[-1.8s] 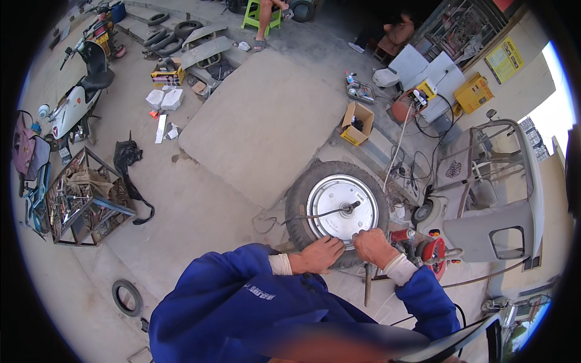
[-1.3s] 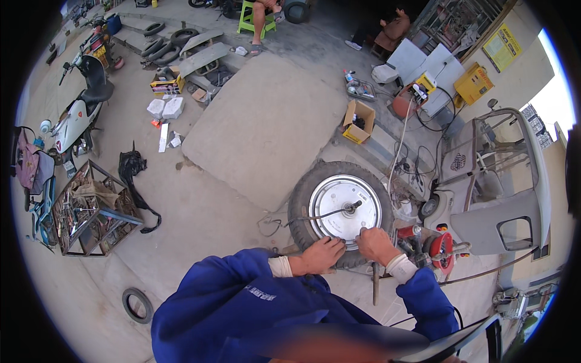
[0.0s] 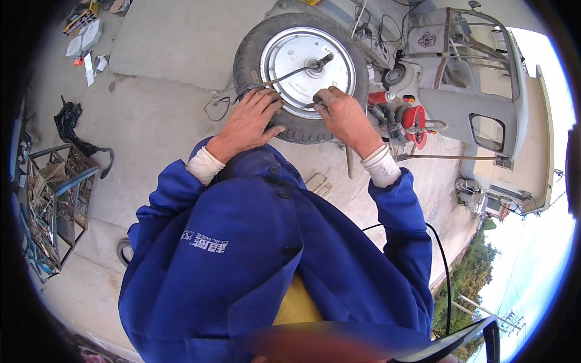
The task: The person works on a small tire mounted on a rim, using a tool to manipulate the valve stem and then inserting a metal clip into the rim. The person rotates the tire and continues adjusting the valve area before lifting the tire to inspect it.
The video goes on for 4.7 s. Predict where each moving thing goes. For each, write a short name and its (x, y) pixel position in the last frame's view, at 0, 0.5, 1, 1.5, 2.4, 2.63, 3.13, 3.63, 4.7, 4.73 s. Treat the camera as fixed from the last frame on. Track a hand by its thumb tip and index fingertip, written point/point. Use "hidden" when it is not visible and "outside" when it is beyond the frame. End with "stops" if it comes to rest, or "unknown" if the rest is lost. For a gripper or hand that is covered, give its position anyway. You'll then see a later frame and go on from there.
short metal socket: hidden hidden hidden (302, 98) (292, 104) (293, 107) (301, 105) (298, 99) (306, 106) (306, 106)
left hand: (280, 128)/(282, 102) (279, 128)/(282, 102) (292, 124)/(293, 97) (295, 105)/(306, 86) (293, 113)/(299, 95) (294, 113)/(302, 99) (300, 112)/(309, 98) (290, 105)/(293, 89) (270, 98)/(272, 94) (269, 98)/(271, 94)
right hand: (317, 106)/(320, 99) (310, 111)/(318, 105) (306, 112)/(312, 96) (324, 107)/(333, 99) (333, 115)/(333, 111) (333, 112)/(333, 109) (347, 129)/(348, 127) (297, 101)/(299, 96) (302, 109)/(305, 91) (301, 108)/(305, 90)

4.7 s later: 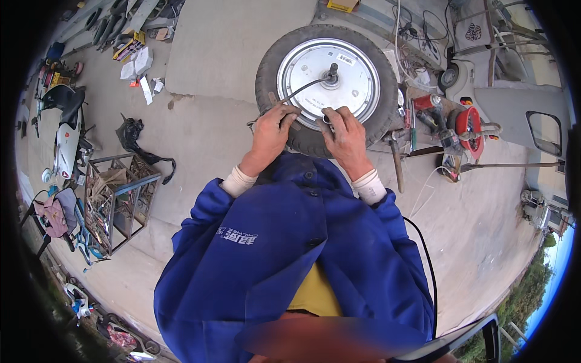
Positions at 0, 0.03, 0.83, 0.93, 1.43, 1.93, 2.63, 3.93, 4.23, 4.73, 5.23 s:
short metal socket: (326, 120) (326, 120) (329, 116) (330, 115) hidden hidden hidden hidden hidden (301, 104) (303, 98)
left hand: (293, 115)/(295, 112) (293, 115)/(294, 111) (295, 112)/(296, 110) (294, 110)/(294, 108) (296, 109)/(293, 106) (294, 112)/(293, 109) (300, 116)/(294, 110) (297, 115)/(299, 104) stops
right hand: (323, 124)/(321, 106) (322, 123)/(320, 104) (321, 126)/(312, 103) (321, 124)/(312, 101) (324, 124)/(314, 97) (325, 128)/(313, 103) (326, 124)/(314, 98) (305, 112)/(297, 94) (305, 110)/(296, 89) (299, 113)/(297, 93) (295, 109)/(299, 91)

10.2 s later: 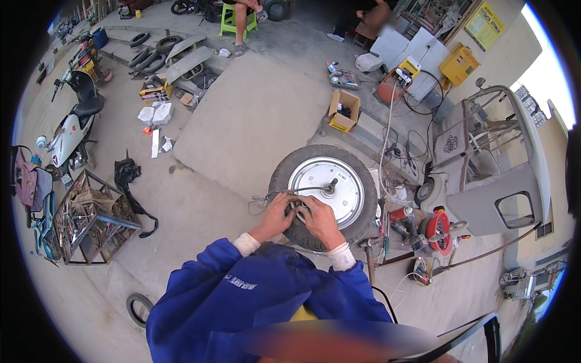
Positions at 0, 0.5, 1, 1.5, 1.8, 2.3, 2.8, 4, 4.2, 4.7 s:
short metal socket: (300, 205) (302, 202) (338, 217) (326, 216) (321, 218) (324, 217) (321, 216) hidden hidden hidden
thin metal hand tool: (290, 210) (291, 212) (293, 210) (294, 210) (310, 220) (317, 223) (315, 221) hidden hidden hidden
left hand: (294, 211)/(296, 198) (295, 214)/(297, 204) (296, 212)/(299, 203) (298, 213)/(300, 205) (314, 225)/(315, 213) (319, 225)/(321, 216) (319, 223)/(320, 215) (322, 214)/(316, 219) (319, 204)/(309, 215) (316, 205)/(306, 219)
right hand: (299, 208)/(299, 195) (300, 205)/(301, 195) (335, 218)/(336, 209) (323, 222)/(325, 208) (318, 221)/(318, 206) (323, 221)/(323, 211) (320, 220)/(321, 212) (365, 240)/(367, 240) (362, 236)/(364, 233) (358, 233)/(359, 231)

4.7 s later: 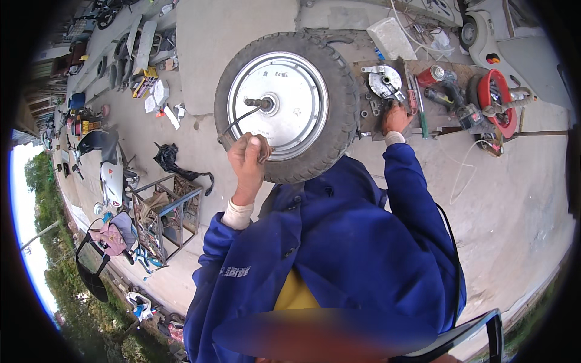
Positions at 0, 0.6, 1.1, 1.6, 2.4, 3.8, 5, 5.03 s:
small bent metal clip: hidden hidden (368, 72) (330, 87) (329, 100) (300, 54) (295, 45) (294, 45)
left hand: (252, 138)/(254, 156) (251, 140)/(266, 147) (267, 131)/(273, 150) (259, 135)/(258, 143) (278, 146)/(270, 148) (267, 148)/(262, 146) (292, 152)/(284, 140) (292, 152)/(285, 140)
right hand: (389, 109)/(391, 105) (389, 108)/(395, 103) (381, 79)/(377, 73) (333, 88)/(333, 85) (331, 102)/(331, 96) (300, 57)/(295, 51) (297, 50)/(290, 27) (297, 50)/(290, 28)

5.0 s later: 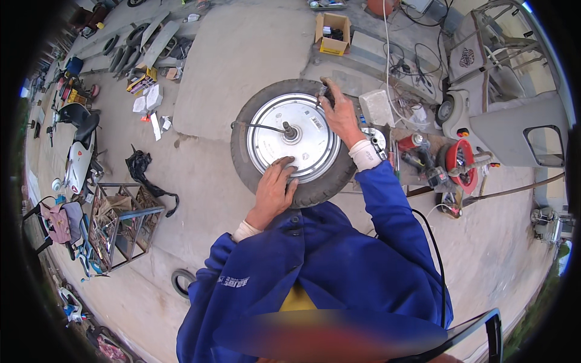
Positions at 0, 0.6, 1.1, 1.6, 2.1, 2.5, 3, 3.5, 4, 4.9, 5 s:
small bent metal clip: (320, 94) (317, 100) (315, 104) (319, 101) (320, 100) (321, 101) (319, 101) (320, 101) (318, 102) (311, 102) (303, 103)
right hand: (321, 99)/(322, 79) (318, 102)/(313, 84) (315, 104)/(307, 86) (317, 97)/(311, 78) (319, 101)/(314, 82) (320, 102)/(317, 81) (319, 98)/(314, 79) (317, 102)/(313, 83) (318, 100)/(313, 80) (310, 104)/(303, 82) (304, 104)/(300, 80)

